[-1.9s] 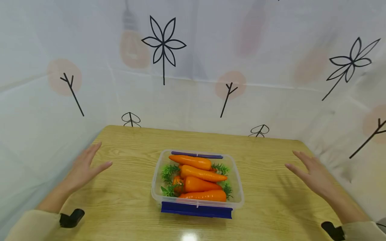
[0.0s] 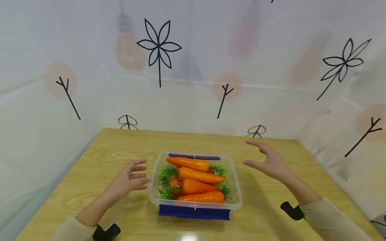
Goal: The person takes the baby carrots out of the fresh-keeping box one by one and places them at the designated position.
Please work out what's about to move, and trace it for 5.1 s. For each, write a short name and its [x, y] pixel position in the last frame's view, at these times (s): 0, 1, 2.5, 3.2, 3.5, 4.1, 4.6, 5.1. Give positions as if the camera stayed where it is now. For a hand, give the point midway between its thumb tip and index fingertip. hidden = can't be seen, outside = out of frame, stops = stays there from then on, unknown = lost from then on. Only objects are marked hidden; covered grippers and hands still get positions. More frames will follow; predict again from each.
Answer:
orange toy carrot with green leaves: [200, 176] [200, 176] [200, 176] [202, 178] [204, 178] [205, 171] [212, 165] [222, 162]
left hand: [153, 169] [160, 174] stops
right hand: [251, 152] [226, 154] [201, 177] [197, 175] [199, 177] [204, 167] [211, 160] [222, 157]

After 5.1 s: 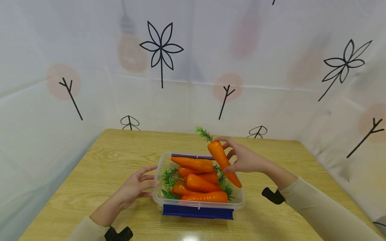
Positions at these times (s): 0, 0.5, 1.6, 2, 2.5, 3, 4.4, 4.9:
orange toy carrot with green leaves: [224, 163] [236, 162] [254, 168] [251, 171] [249, 175] stops
right hand: [224, 157] [238, 154] [258, 159] [255, 162] [252, 167] [256, 161] [238, 148] [224, 152]

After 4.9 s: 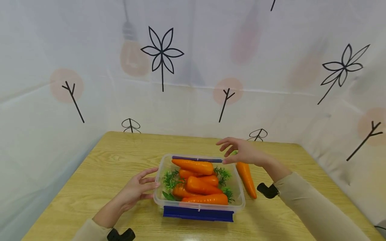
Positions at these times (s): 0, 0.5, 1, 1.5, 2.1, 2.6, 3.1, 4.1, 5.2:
red-orange toy carrot with green leaves: [203, 187] [203, 187] [203, 187] [203, 187] [202, 184] [201, 174] [206, 166] [230, 158] [258, 164]
right hand: [224, 154] [212, 162] [203, 176] [199, 185] [197, 183] [197, 169] [205, 157] [235, 147] [267, 152]

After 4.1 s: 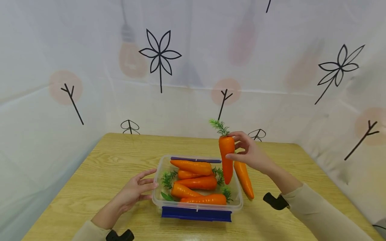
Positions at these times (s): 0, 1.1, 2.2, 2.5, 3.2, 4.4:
red-orange toy carrot with green leaves: [227, 158] [255, 164] [257, 178] [256, 180] stops
right hand: [233, 147] [265, 152] [261, 165] [260, 167] [262, 165] [247, 149]

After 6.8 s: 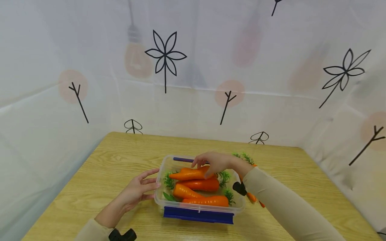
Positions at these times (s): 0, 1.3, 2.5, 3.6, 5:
orange toy carrot with green leaves: [194, 174] [198, 164] [233, 158] [262, 167] [270, 184]
right hand: [204, 173] [211, 166] [242, 163] [271, 171] [279, 185]

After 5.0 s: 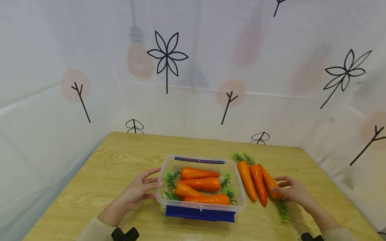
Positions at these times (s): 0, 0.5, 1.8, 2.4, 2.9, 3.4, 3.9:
orange toy carrot with green leaves: [271, 183] [262, 173] stops
right hand: [279, 185] [277, 173] [228, 160] [208, 164] [199, 172] [193, 174] [192, 173]

